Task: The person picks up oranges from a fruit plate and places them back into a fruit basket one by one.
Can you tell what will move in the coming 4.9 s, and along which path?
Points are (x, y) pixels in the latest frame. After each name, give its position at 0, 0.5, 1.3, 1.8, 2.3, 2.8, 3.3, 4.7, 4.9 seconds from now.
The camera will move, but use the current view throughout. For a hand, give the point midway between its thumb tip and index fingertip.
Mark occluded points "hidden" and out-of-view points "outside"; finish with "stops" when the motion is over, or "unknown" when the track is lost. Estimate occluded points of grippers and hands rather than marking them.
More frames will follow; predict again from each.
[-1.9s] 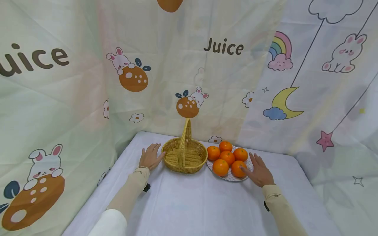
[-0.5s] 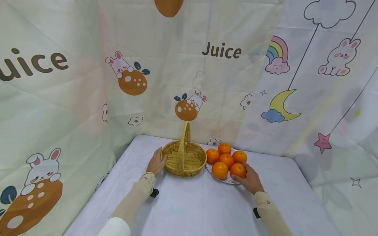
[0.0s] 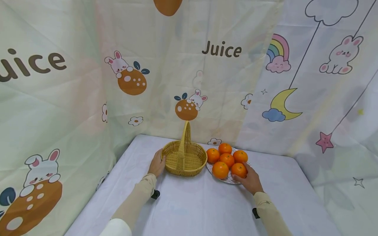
orange: (239, 171) (239, 171) (231, 157) (204, 153) (192, 156) (188, 160) stops
right hand: (241, 170) (241, 170) (233, 156) (205, 152) (192, 154) (187, 161) (187, 162) (210, 154) (216, 155)

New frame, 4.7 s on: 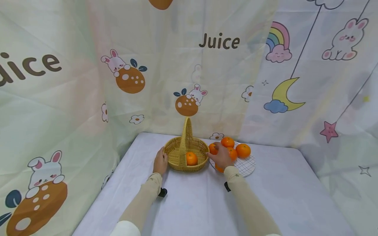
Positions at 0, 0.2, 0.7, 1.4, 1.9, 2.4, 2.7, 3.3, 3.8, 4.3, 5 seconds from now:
orange: (220, 167) (220, 167) (220, 167) (223, 164) (223, 164) (220, 155) (212, 150) (199, 146) (196, 144) (195, 144) (194, 148)
right hand: (212, 149) (217, 150) (222, 156) (224, 161) (225, 162) (221, 154) (214, 148) (200, 145) (198, 143) (197, 143) (196, 147)

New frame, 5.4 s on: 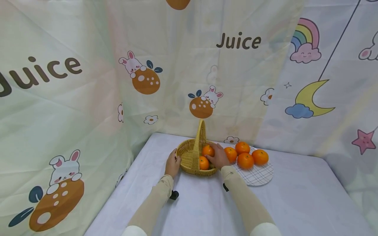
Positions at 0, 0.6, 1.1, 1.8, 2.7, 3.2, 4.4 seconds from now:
orange: (245, 161) (245, 161) (245, 161) (245, 161) (244, 161) (244, 160) (196, 148)
right hand: (209, 150) (215, 147) (231, 145) (247, 155) (247, 159) (246, 158) (198, 146)

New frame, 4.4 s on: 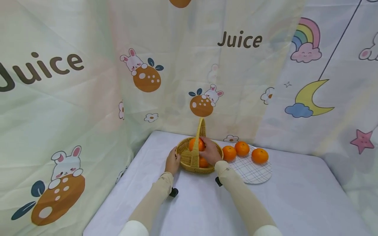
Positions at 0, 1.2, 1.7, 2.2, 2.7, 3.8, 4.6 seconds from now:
orange: (197, 146) (188, 151) (187, 154) stops
right hand: (198, 144) (189, 149) (189, 154) (190, 154) (199, 149) (230, 149) (232, 152)

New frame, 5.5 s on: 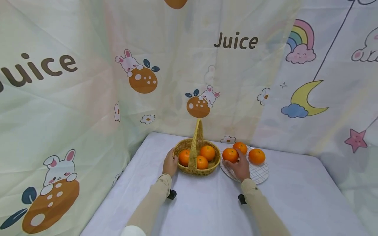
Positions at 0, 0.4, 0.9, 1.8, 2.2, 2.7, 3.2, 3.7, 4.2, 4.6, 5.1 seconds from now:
orange: (230, 156) (232, 156) (226, 150) (203, 145) (196, 145) (193, 144) (193, 145) (193, 148) stops
right hand: (233, 155) (235, 156) (229, 150) (206, 144) (199, 145) (196, 144) (195, 144) (195, 147) (202, 144) (222, 143) (247, 149)

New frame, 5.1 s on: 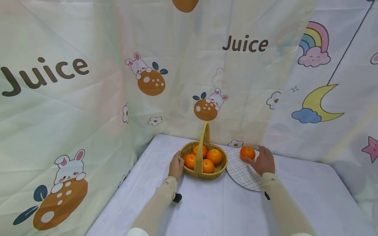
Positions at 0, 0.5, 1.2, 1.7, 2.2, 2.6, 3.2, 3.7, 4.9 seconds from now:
orange: (264, 162) (264, 162) (265, 161) (267, 162) (251, 159) (233, 159) (222, 160) (219, 160) (218, 159)
right hand: (255, 154) (267, 157) (268, 161) (271, 159) (252, 156) (234, 158) (222, 158) (219, 158) (223, 159)

